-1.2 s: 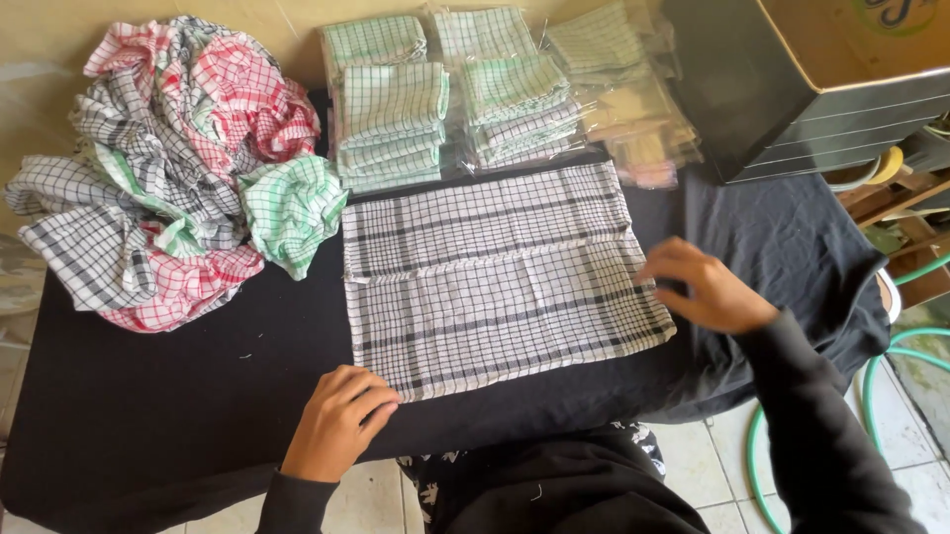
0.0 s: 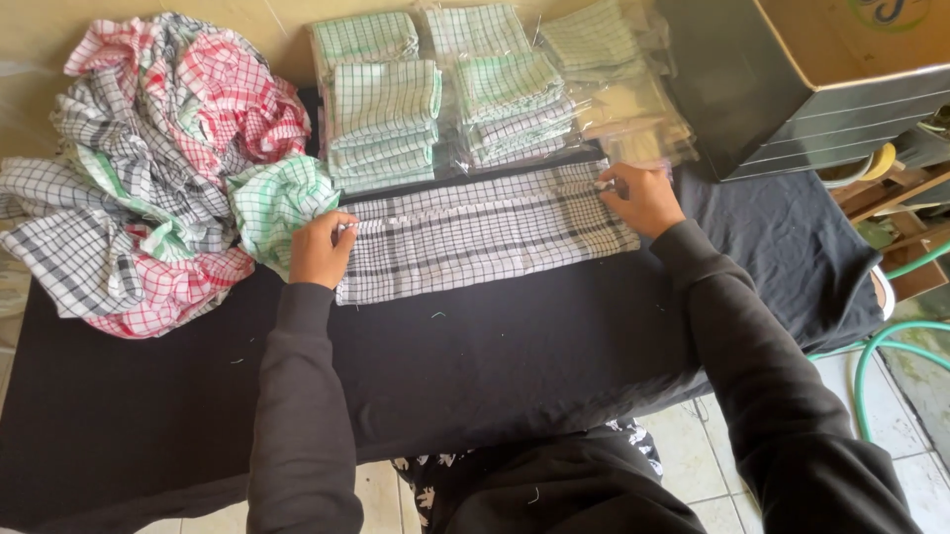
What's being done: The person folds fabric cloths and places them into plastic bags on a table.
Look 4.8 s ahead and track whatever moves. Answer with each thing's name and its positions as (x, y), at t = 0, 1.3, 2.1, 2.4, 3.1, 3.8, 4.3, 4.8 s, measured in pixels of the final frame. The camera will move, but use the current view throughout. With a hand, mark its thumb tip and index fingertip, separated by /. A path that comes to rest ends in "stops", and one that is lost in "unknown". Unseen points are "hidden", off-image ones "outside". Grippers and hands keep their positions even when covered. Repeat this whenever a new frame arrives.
left hand: (352, 232)/(355, 224) (349, 213)/(345, 211) (342, 209)/(339, 211) (383, 203)/(383, 195) (407, 202)/(403, 202) (438, 204)/(440, 199) (418, 237)/(401, 202) (388, 220)/(366, 193)
right hand: (601, 197)/(601, 179) (599, 163)/(601, 160) (598, 161)/(598, 159) (558, 170)/(550, 165) (533, 174)/(537, 174) (509, 197)/(500, 188) (559, 204)/(562, 167) (557, 193)/(557, 169)

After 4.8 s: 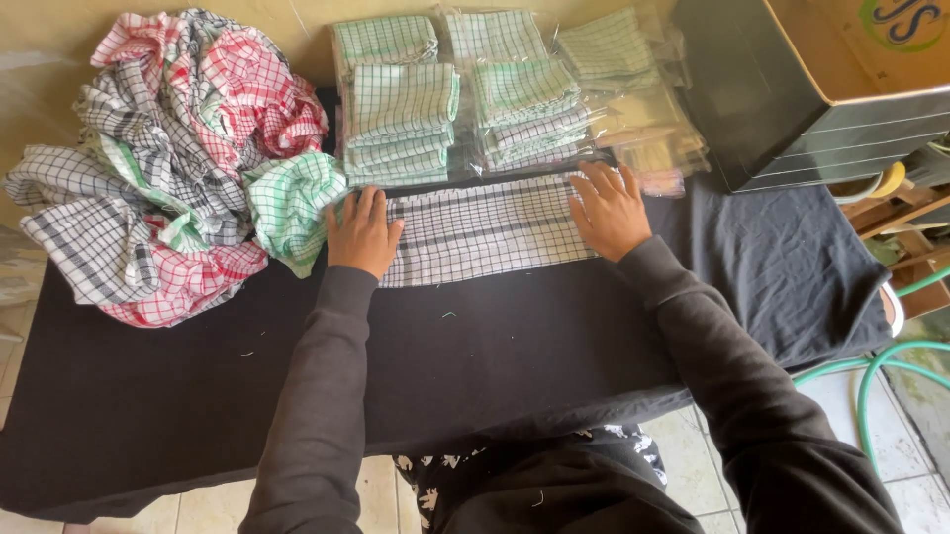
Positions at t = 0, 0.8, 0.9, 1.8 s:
black-and-white checkered cloth: (490, 230) (509, 229) (529, 223) (542, 216)
left hand: (401, 220)/(380, 194) (376, 189)/(366, 184) (407, 165)/(394, 149) (492, 265)/(479, 219)
right hand: (569, 201)/(570, 177) (452, 207)/(439, 197) (453, 192)/(435, 187) (582, 175)/(588, 182)

